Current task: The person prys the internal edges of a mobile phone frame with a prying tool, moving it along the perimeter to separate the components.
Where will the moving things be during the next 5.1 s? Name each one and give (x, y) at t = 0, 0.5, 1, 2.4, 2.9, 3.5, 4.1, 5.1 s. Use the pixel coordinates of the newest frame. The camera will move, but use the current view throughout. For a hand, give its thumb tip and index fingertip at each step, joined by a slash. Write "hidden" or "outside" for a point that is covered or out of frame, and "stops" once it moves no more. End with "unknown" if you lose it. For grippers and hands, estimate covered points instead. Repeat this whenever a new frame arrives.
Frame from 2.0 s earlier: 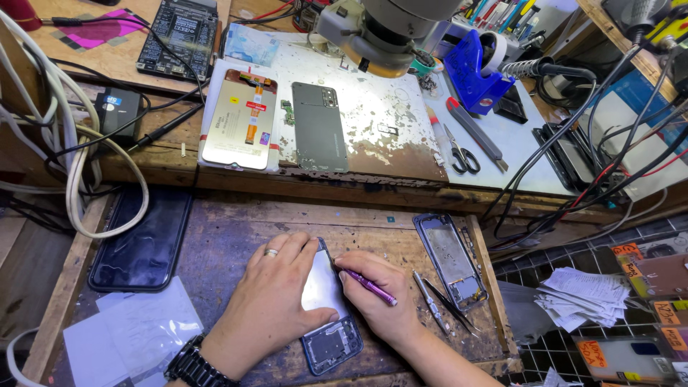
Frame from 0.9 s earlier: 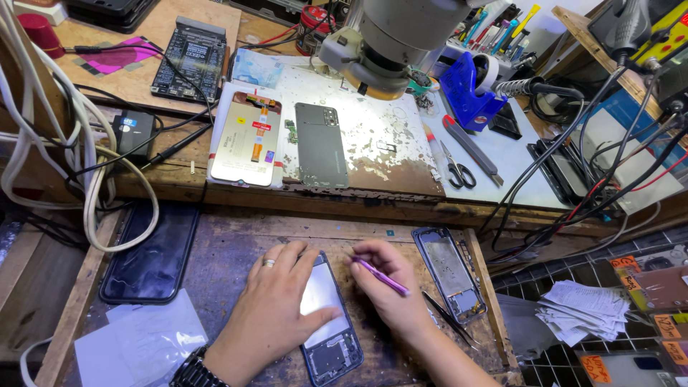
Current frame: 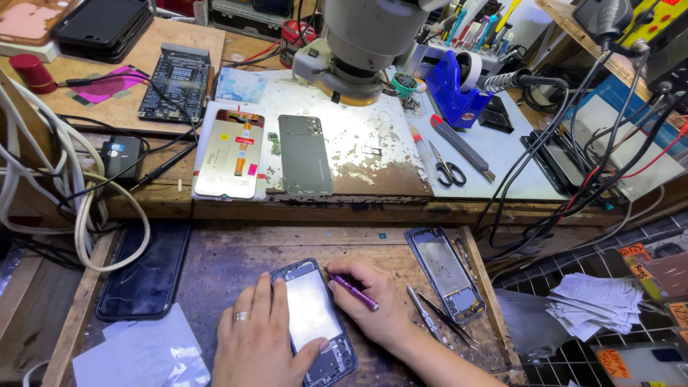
opened phone frame with silver plate: (314, 321) (314, 319) (305, 319) (307, 301) stops
purple prying tool: (353, 291) (349, 290) (374, 287) (380, 293) (381, 294) (382, 294) (376, 290) (380, 283)
left hand: (322, 342)/(276, 273) (322, 342)/(277, 272) (304, 342)/(296, 264) (310, 326)/(306, 260) (309, 326)/(307, 260) stops
right hand: (334, 285)/(332, 268) (331, 282)/(332, 269) (352, 286)/(349, 272) (355, 289)/(357, 281) (353, 290)/(356, 287) (356, 291)/(359, 286) (350, 288)/(350, 280) (353, 272)/(349, 262)

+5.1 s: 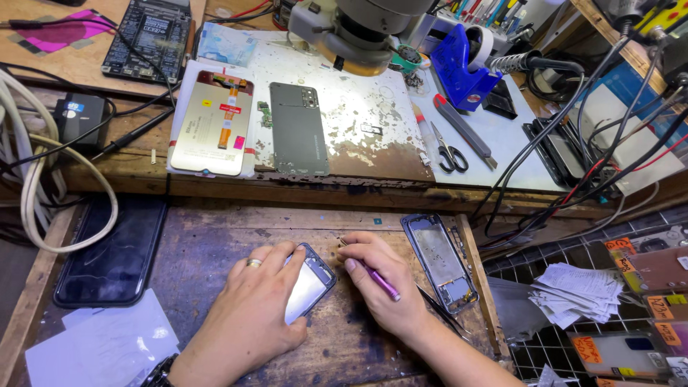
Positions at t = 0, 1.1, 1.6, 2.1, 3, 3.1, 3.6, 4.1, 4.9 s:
opened phone frame with silver plate: (295, 297) (284, 297) (282, 295) (282, 293) (280, 294) stops
purple prying tool: (376, 277) (411, 321) (375, 307) (375, 311) (373, 313) (371, 311) (386, 292) (370, 300) (340, 290)
left hand: (301, 323)/(302, 247) (312, 327)/(323, 247) (323, 319)/(317, 257) stops
right hand: (348, 264)/(343, 254) (377, 316)/(370, 306) (355, 303)/(351, 285) (352, 302)/(355, 291) (351, 302)/(352, 291) (349, 299)/(350, 289) (361, 282)/(354, 266) (347, 292)/(347, 274) (333, 273)/(329, 258)

